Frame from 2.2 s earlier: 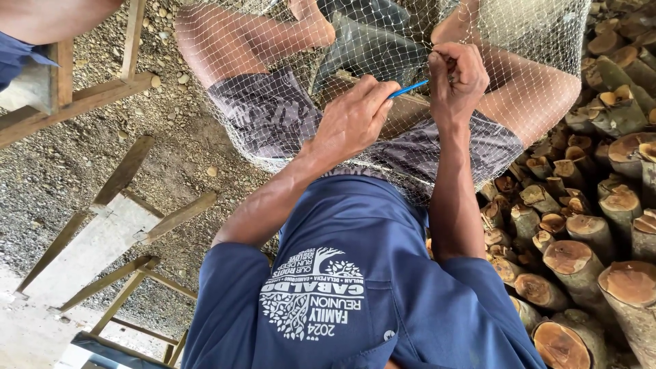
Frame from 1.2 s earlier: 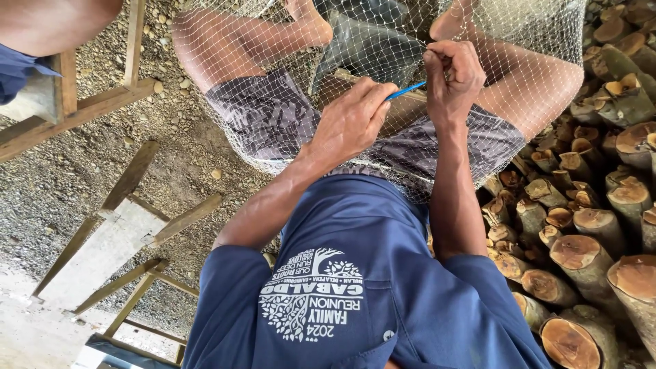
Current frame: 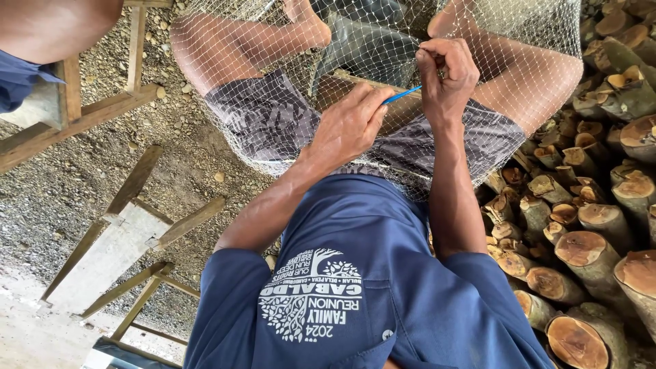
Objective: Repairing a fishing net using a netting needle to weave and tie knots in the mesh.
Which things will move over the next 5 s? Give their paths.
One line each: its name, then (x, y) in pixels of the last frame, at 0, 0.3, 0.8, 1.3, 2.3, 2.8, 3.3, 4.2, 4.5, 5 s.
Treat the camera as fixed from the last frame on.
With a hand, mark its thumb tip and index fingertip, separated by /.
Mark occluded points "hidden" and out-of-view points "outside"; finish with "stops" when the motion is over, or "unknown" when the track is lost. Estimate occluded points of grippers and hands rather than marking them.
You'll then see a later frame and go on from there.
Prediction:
blue netting needle: (395, 97) (394, 98) (394, 98) (415, 130) (467, 187) (470, 187) (470, 185) (469, 181) (412, 186) hidden
white fishing net: (390, 77) (389, 77) (388, 78) (385, 78) (376, 77) (375, 77) (375, 77) (382, 82) (385, 82) (390, 90)
left hand: (384, 107)/(394, 89) (382, 107)/(393, 89) (382, 108)/(392, 89) (405, 137)/(416, 126) (452, 191)/(471, 189) (453, 190)/(474, 186) (454, 187)/(475, 184) (457, 189)/(475, 187) (420, 244)/(440, 216) (396, 237)/(371, 263)
right hand: (422, 48)/(422, 48) (421, 49)/(422, 47) (420, 52)/(421, 49) (432, 49)/(430, 53) (438, 51)/(438, 54) (442, 51)/(440, 58) (437, 51)/(437, 56) (437, 52)/(436, 57) (437, 61)/(435, 66) (439, 85)/(441, 85)

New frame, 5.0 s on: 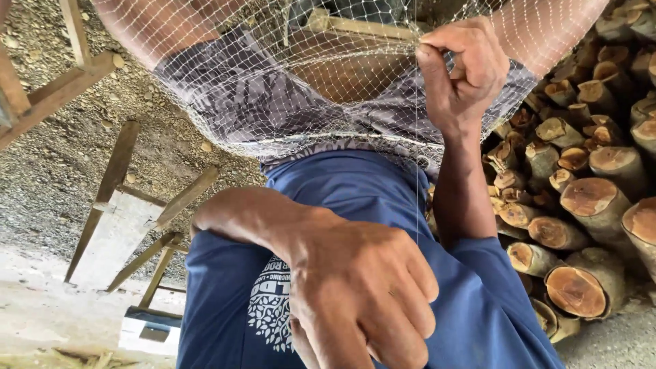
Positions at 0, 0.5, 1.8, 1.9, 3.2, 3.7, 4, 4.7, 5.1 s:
blue netting needle: hidden hidden (374, 102) (371, 97) (392, 9) outside outside outside (437, 2)
white fishing net: (364, 56) (358, 55) (360, 46) (359, 46) (375, 49) (347, 48) (344, 43) (341, 46) (349, 46)
left hand: (346, 358)/(336, 335) (316, 319)/(390, 303) (361, 115)/(377, 103) (361, 109)/(371, 96) (376, 29)/outside (419, 9)/outside (417, 14)/outside (404, 15)/outside (409, 17)/outside
right hand: (423, 46)/(427, 43) (419, 36)/(418, 36) (413, 20)/(413, 19) (412, 21)/(413, 19) (394, 5)/(398, 3) (415, 11)/(414, 12) (419, 10)/(423, 15) (415, 14)/(408, 13) (414, 21)/(411, 22)

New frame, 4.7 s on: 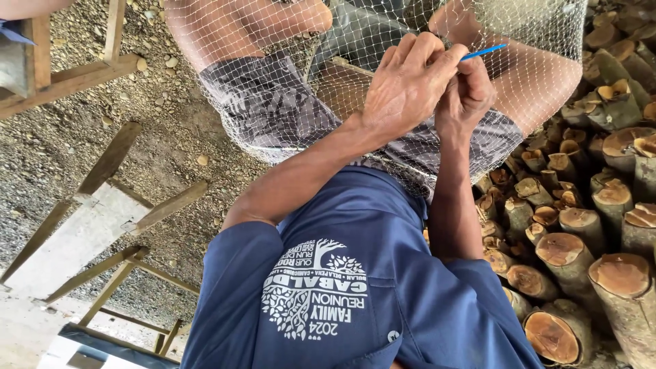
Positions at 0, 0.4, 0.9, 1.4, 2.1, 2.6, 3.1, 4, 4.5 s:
blue netting needle: (473, 54) (473, 59) (445, 69) (468, 59) (556, 268) (633, 312) (546, 194) (437, 48) (449, 82)
white fishing net: (384, 80) (390, 82) (403, 82) (410, 86) (407, 87) (411, 84) (415, 87) stops
left hand: (445, 63)/(459, 50) (448, 66)/(461, 49) (413, 89)/(439, 58) (446, 73)/(461, 48) (531, 256)/(556, 254) (596, 282)/(629, 273) unknown
right hand: (451, 66)/(443, 65) (448, 72)/(442, 73) (449, 71)/(439, 64) (439, 74)/(433, 82) (434, 70)/(430, 60) (438, 60)/(437, 52) (449, 66)/(440, 62) (441, 57)/(434, 57) (426, 68)/(423, 65)

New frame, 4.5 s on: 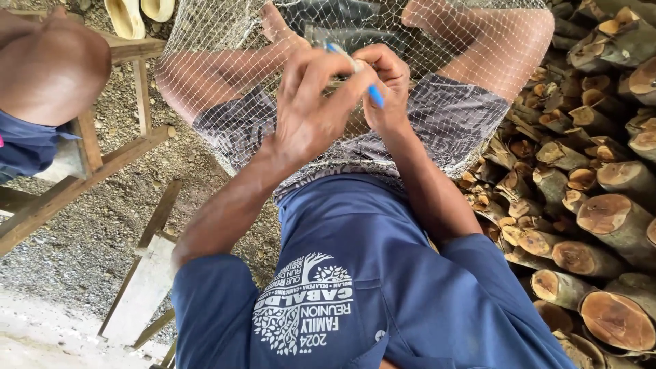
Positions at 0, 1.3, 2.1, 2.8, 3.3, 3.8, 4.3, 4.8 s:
blue netting needle: (356, 74) (271, 36) (358, 192) (382, 193) (317, 75) (343, 68) (376, 63) (267, 93)
left hand: (363, 75)/(366, 72) (305, 56)/(323, 63) (368, 171)/(379, 150) (378, 167)/(395, 142) (317, 75)/(315, 69) (336, 68)/(335, 66) (375, 69)/(381, 51) (269, 105)/(280, 93)
right hand: (357, 66)/(354, 64) (349, 68)/(349, 65) (369, 79)/(378, 74) (371, 81)/(373, 81) (382, 72)/(376, 77) (381, 70)/(375, 73) (371, 75)/(365, 76) (367, 77)/(363, 76)

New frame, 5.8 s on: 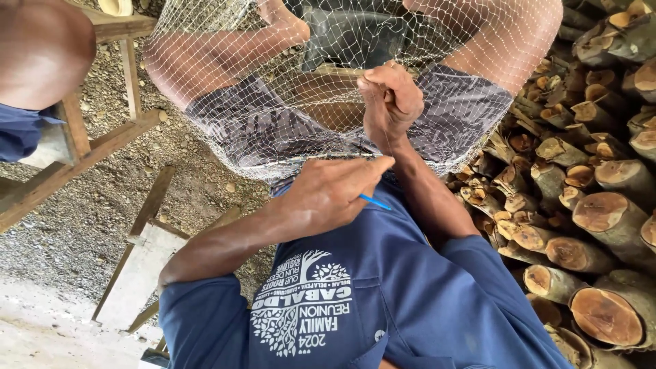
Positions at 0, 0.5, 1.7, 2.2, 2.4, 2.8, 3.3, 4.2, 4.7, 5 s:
blue netting needle: (367, 199) (329, 64) (290, 23) (326, 41) (344, 46) (340, 27) (366, 26) (354, 71) (348, 30) (359, 25)
white fishing net: (355, 79) (371, 77) (365, 69) (365, 69) (365, 69) (362, 69) (363, 57) (357, 52) stops
left hand: (369, 181)/(389, 159) (325, 72)/(328, 33) (282, 28)/(286, 12) (332, 45)/(334, 34) (348, 51)/(351, 41) (349, 32)/(347, 16) (371, 28)/outside (358, 77)/(360, 38) (349, 37)/outside (350, 31)/outside
right hand: (365, 80)/(367, 77) (365, 75)/(368, 57) (420, 182)/(408, 189) (441, 164)/(413, 158) (441, 143)/(397, 141) (439, 128)/(391, 146) (412, 59)/(390, 36) (419, 47)/(390, 4) (409, 32)/(397, 28) (409, 36)/(398, 32)

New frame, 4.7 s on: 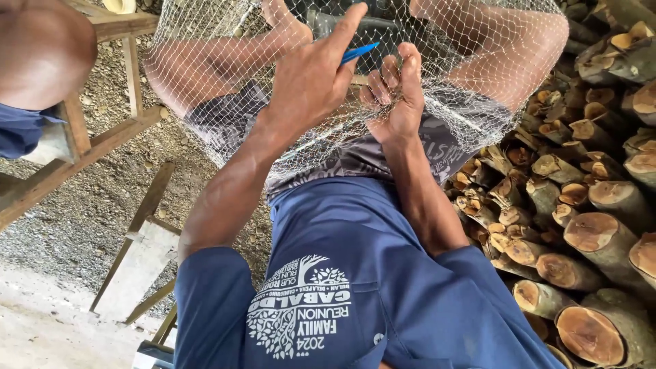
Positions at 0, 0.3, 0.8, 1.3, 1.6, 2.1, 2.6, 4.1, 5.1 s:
blue netting needle: (352, 54) (363, 48) (357, 59) (342, 90) (342, 89) (343, 75) (329, 78) (335, 83) (367, 29)
white fishing net: (361, 74) (361, 75) (358, 73) (360, 73) (356, 76) (351, 79) (349, 80) (354, 83) (363, 84)
left hand: (352, 60)/(360, 5) (354, 51)/outside (340, 61)/(360, 11) (342, 85)/(351, 62) (355, 93)/(346, 72) (336, 84)/(340, 66) (321, 83)/(324, 81) (330, 92)/(333, 87) (304, 29)/(325, 23)
right hand: (411, 60)/(400, 54) (411, 64)/(401, 59) (411, 62)/(402, 60) (411, 61)/(400, 58) (416, 62)/(399, 48) (399, 64)/(392, 69) (405, 60)/(399, 62) (393, 72)/(389, 71) (389, 79)/(386, 79)

